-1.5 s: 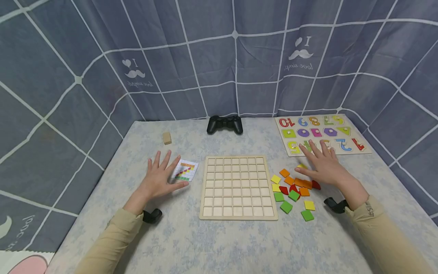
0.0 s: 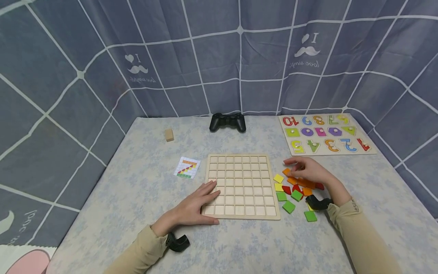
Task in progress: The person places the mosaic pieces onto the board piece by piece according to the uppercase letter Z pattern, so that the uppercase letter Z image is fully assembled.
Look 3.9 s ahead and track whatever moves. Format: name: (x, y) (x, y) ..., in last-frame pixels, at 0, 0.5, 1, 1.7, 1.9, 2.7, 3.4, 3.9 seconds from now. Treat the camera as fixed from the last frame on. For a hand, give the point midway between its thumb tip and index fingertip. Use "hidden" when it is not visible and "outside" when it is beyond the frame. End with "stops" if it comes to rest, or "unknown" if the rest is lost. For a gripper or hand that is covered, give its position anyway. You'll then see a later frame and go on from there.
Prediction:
orange square tile: (287, 172) (287, 172) (287, 173) (279, 169) (262, 165) (221, 167) stops
right hand: (284, 170) (285, 171) (284, 173) (278, 168) (261, 163) (219, 166) (269, 160) (286, 172)

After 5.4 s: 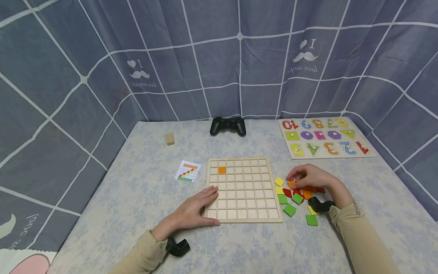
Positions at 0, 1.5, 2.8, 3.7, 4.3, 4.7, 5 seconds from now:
orange square tile: (292, 184) (230, 169) stops
orange square tile: (302, 185) (302, 185) (302, 185) (303, 185) (303, 185) (294, 176) (267, 168)
right hand: (288, 184) (228, 167) (297, 173) (300, 184) (300, 185) (290, 178) (262, 170)

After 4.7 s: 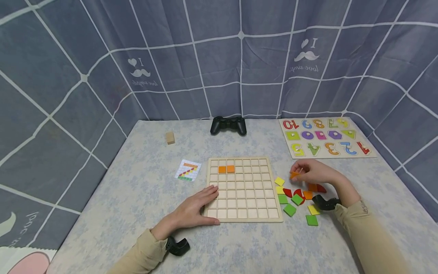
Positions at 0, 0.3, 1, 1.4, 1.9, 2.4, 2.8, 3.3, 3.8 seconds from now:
orange square tile: (294, 176) (267, 168) (239, 168) stops
right hand: (290, 178) (263, 170) (233, 165) (233, 168) (245, 163) (287, 164) (304, 176) (310, 181) (309, 184)

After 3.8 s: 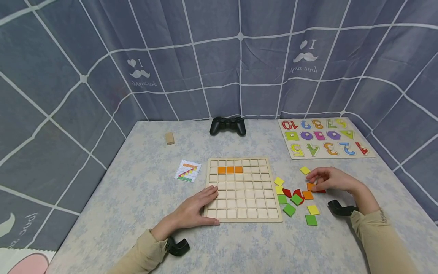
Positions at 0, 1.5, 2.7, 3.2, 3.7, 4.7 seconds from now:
orange square tile: (311, 186) (257, 166) (247, 169) stops
right hand: (308, 184) (256, 165) (275, 158) (298, 172) (302, 184) (303, 193)

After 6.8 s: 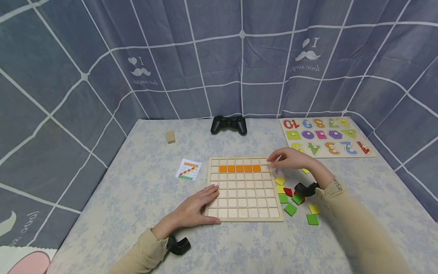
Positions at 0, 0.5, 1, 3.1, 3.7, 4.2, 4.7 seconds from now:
yellow square tile: (280, 180) (280, 180) (280, 181) (258, 176) stops
right hand: (268, 164) (285, 170) (277, 177) (256, 174) (271, 167) (293, 179) (297, 187)

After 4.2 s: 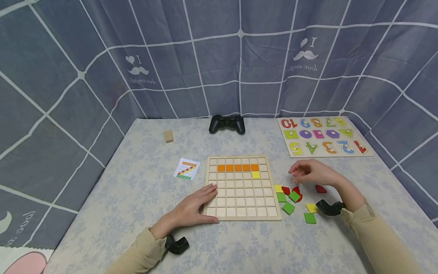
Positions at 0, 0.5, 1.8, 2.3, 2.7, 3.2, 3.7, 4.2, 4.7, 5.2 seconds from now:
red quarter-circle tile: (296, 190) (296, 190) (297, 189) (286, 178) (260, 172) (248, 175) stops
right hand: (291, 178) (295, 186) (296, 191) (287, 179) (260, 170) (246, 174) (259, 165) (292, 161) (302, 163) (301, 167)

